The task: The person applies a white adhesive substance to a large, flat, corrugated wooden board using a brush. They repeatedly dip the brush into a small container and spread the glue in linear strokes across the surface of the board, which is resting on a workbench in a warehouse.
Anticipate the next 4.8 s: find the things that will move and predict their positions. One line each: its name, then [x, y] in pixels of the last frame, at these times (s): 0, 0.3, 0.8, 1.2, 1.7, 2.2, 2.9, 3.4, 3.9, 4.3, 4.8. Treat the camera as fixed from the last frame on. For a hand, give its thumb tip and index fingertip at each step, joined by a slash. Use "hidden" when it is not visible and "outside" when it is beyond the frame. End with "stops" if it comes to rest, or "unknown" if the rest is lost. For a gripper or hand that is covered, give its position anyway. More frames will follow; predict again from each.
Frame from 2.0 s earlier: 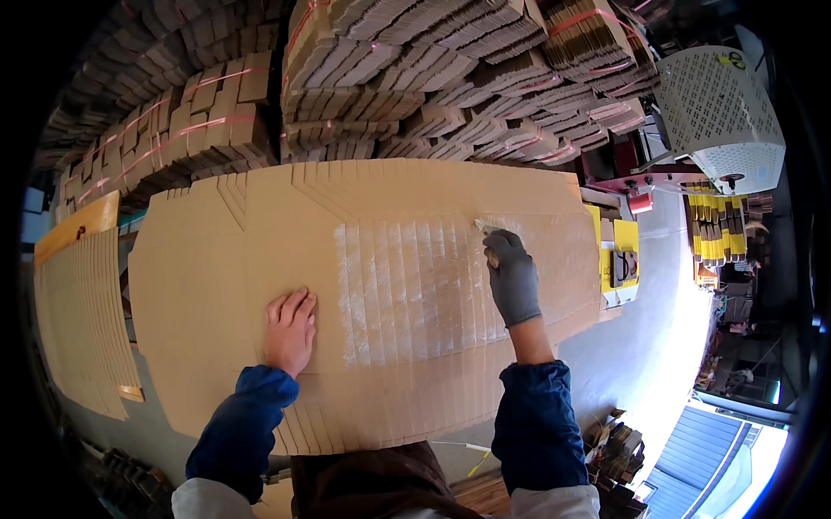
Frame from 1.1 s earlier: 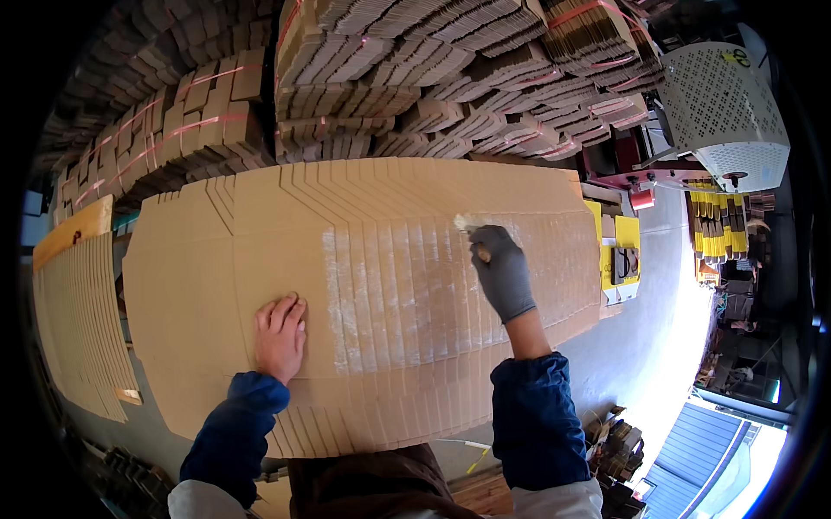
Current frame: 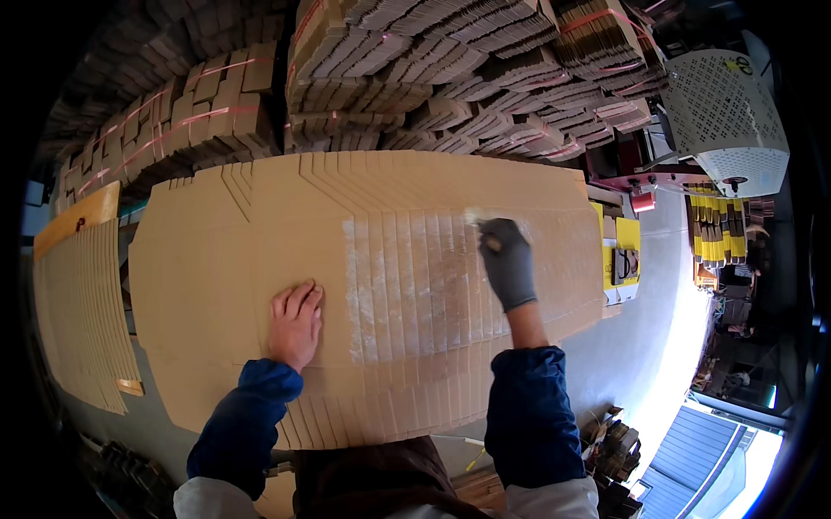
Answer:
wooden-handled glue brush: [483, 228] [454, 244] [561, 227] [572, 226] [590, 230] [516, 254] [509, 265] [482, 272] [507, 256] [491, 307] [508, 303]
left hand: [314, 314]/[317, 291] [306, 314]/[311, 291] [293, 315]/[298, 292] [285, 317]/[292, 292] [289, 313]/[295, 290] [293, 312]/[300, 289] [296, 311]/[304, 289] [300, 309]/[306, 289] [302, 310]/[309, 289] [299, 308]/[307, 286] [296, 306]/[301, 286]
right hand: [481, 244]/[481, 233] [467, 258]/[466, 245] [557, 237]/[560, 231] [568, 235]/[571, 230] [579, 235]/[581, 229] [522, 264]/[526, 256] [523, 262]/[524, 258] [493, 268]/[496, 266] [504, 257]/[506, 254] [508, 318]/[504, 313] [519, 309]/[521, 303]

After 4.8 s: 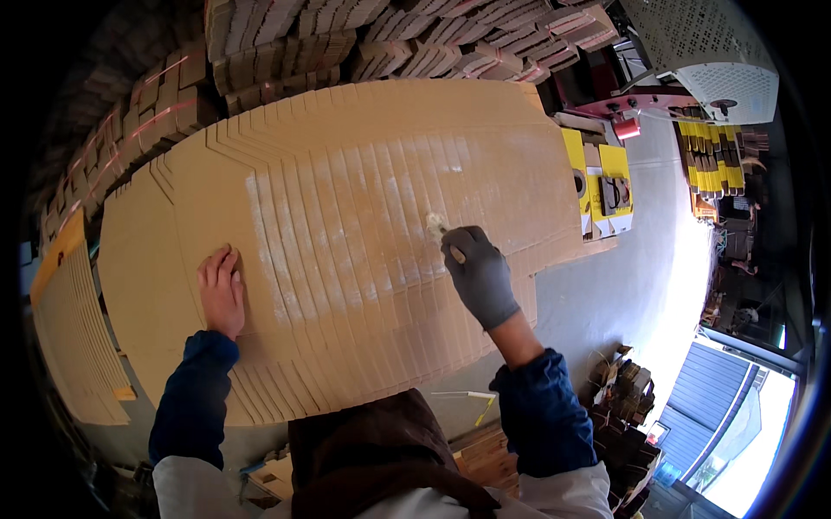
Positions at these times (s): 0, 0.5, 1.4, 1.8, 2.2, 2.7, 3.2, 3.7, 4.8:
wooden-handled glue brush: [444, 235] [453, 257] [453, 276] [417, 260] [409, 226] [413, 244] [447, 189] [498, 214] [560, 204]
left hand: [231, 276]/[232, 254] [233, 276]/[234, 253] [233, 274]/[234, 252] [234, 274]/[235, 252] [237, 275]/[238, 253] [238, 275]/[238, 252] [223, 282]/[223, 259] [219, 282]/[219, 256] [213, 298]/[208, 255]
right hand: [460, 241]/[460, 233] [469, 261]/[470, 253] [460, 306]/[452, 295] [417, 289]/[412, 277] [412, 241]/[408, 233] [434, 259]/[429, 251] [471, 206]/[461, 198] [505, 241]/[500, 228] [561, 220]/[558, 210]

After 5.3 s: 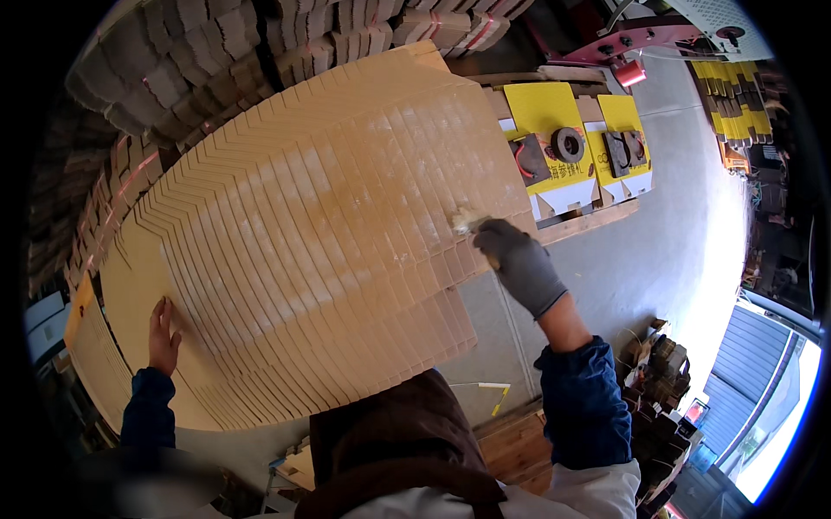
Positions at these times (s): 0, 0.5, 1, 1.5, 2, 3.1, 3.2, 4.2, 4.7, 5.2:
wooden-handled glue brush: [476, 230] [375, 265] [417, 147] [438, 115] [594, 149] [559, 361] [559, 361] [578, 349] [485, 407] [255, 450]
small green bowl of white glue: [520, 256] [520, 256] [520, 256] [520, 256] [520, 256] [518, 250] [518, 251] [521, 338] [399, 442] [268, 484]
left hand: [175, 334]/[163, 301] [176, 338]/[168, 302] [181, 339]/[170, 303] [182, 339]/[171, 303] [165, 330]/[157, 305] [520, 266]/[511, 261] [520, 266]/[511, 261] [507, 350]/[498, 339] [410, 448]/[396, 432] [289, 488]/[282, 477]
right hand: [483, 258]/[472, 247] [396, 268]/[394, 259] [412, 155]/[413, 153] [441, 106]/[443, 109] [603, 145]/[599, 144] [569, 364]/[566, 363] [568, 363]/[566, 362] [593, 344]/[588, 345] [522, 408]/[513, 401] [258, 458]/[258, 449]

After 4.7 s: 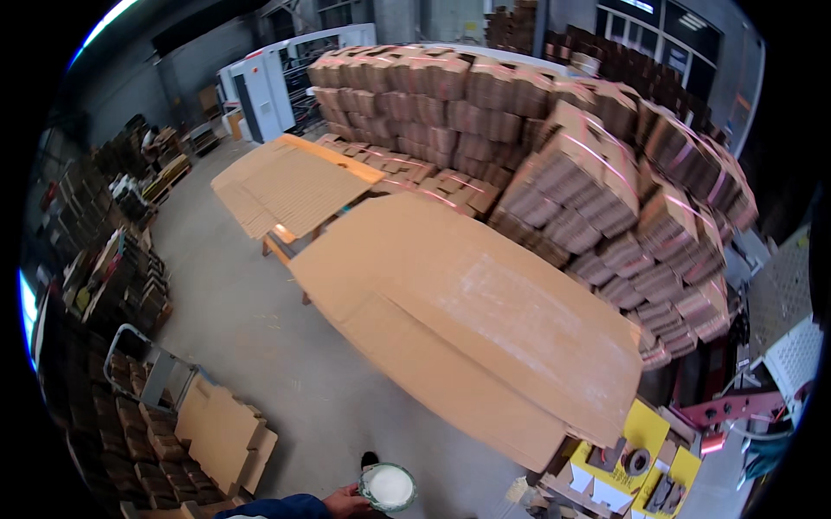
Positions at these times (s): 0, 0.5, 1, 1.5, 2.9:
wooden-handled glue brush: [526, 496] [417, 348] [319, 230] [324, 229] [374, 161]
small green bowl of white glue: [387, 487] [276, 373] [251, 256] [340, 181] [396, 190]
left hand: [370, 501]/[371, 487] [259, 387]/[265, 380] [234, 263]/[242, 261] [315, 176]/[323, 178] [368, 177]/[367, 177]
right hand: [549, 510]/[544, 505] [434, 349]/[434, 349] [330, 228]/[330, 227] [328, 228]/[331, 229] [373, 161]/[377, 161]

